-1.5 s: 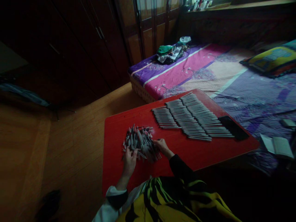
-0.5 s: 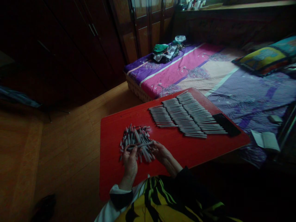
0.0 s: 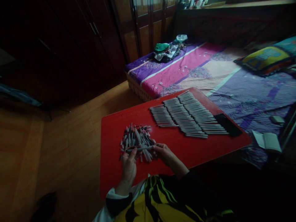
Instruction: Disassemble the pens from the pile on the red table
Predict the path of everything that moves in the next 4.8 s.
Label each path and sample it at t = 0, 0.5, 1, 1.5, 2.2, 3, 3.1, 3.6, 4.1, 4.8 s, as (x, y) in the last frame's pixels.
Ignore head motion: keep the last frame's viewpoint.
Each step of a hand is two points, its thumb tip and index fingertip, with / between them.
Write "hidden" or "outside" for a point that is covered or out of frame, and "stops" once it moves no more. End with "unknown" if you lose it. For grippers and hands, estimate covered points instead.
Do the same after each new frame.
grey pen with black tip: (142, 149) (145, 151) (169, 135) (169, 131) (169, 127) stops
left hand: (136, 148)/(135, 147) (140, 152)/(138, 151) (150, 151)/(146, 146) (146, 156)/(143, 153) (145, 157)/(142, 154) (139, 159)/(137, 158) (138, 160)/(136, 158) (142, 155)/(141, 153) (138, 150)/(138, 150) (129, 147)/(130, 148)
right hand: (153, 146)/(153, 150) (156, 150)/(156, 153) (170, 132)/(170, 135) unknown

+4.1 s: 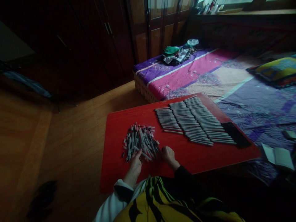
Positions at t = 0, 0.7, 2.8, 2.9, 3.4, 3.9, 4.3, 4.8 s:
grey pen with black tip: (144, 154) (140, 149) (144, 151) stops
left hand: (142, 150)/(141, 149) (133, 146)/(134, 146) unknown
right hand: (163, 151)/(163, 151) (160, 164)/(158, 165) (151, 155)/(149, 154) (151, 155)/(149, 154) (151, 155)/(149, 154) (152, 156)/(150, 157) (152, 157)/(150, 158) (151, 154)/(151, 159)

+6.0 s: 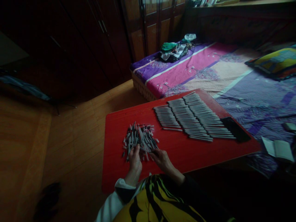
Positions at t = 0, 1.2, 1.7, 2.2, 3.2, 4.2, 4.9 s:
grey pen with black tip: (143, 149) (144, 148) (144, 149) (143, 150) (152, 152) (155, 155) (158, 160)
left hand: (139, 144)/(139, 145) (140, 144)/(139, 146) (140, 144)/(140, 146) (141, 144)/(141, 145) (152, 155)/(155, 151) (151, 158)/(156, 156) (154, 161)/(157, 161)

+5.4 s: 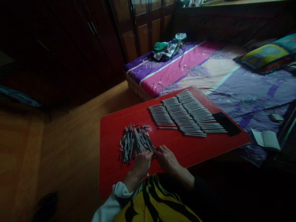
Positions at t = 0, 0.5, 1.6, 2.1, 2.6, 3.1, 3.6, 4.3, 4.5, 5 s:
grey pen with black tip: (153, 154) hidden (167, 129) stops
grey pen with black tip: hidden hidden hidden hidden hidden hidden (144, 149) (141, 148) (135, 148) (133, 147)
left hand: (152, 156)/(155, 157) (149, 156)/(148, 144) (145, 163)/(146, 154) (144, 163)/(145, 155) (144, 162)/(145, 154) (144, 161)/(145, 153) (148, 148)/(148, 149) (134, 147)/(135, 147) (130, 147)/(131, 146) (127, 146)/(127, 145)

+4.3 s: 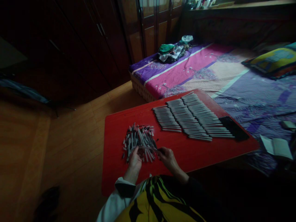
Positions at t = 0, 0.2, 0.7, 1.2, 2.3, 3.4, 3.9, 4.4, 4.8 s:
grey pen with black tip: (145, 148) (140, 148) (137, 146) (138, 147) (145, 155) (146, 152) (145, 151) stops
left hand: (139, 147)/(139, 147) (134, 146)/(135, 146) (131, 146)/(132, 144) (132, 145)/(132, 143) (142, 152)/(143, 153) (142, 150)/(143, 149) (140, 149)/(141, 148) unknown
right hand: (158, 152)/(156, 154) (163, 153)/(161, 154) (165, 156)/(162, 158) (165, 157)/(163, 159) (156, 144)/(155, 146) (153, 160)/(151, 157) (152, 154)/(150, 155) (152, 152)/(151, 150) (152, 151)/(151, 150)

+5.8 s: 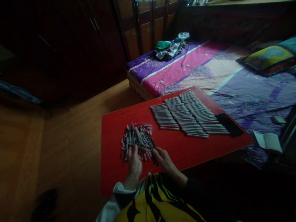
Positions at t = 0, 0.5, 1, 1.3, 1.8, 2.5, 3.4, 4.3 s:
grey pen with black tip: (142, 148) (141, 148) (141, 148) (141, 148) (141, 148) (141, 148) (142, 150) (129, 163)
left hand: (137, 144)/(137, 144) (137, 145)/(137, 144) (138, 144)/(137, 145) (138, 144)/(137, 145) (138, 144)/(137, 145) (139, 144)/(137, 145) (138, 145)/(138, 145) (130, 157)/(130, 157)

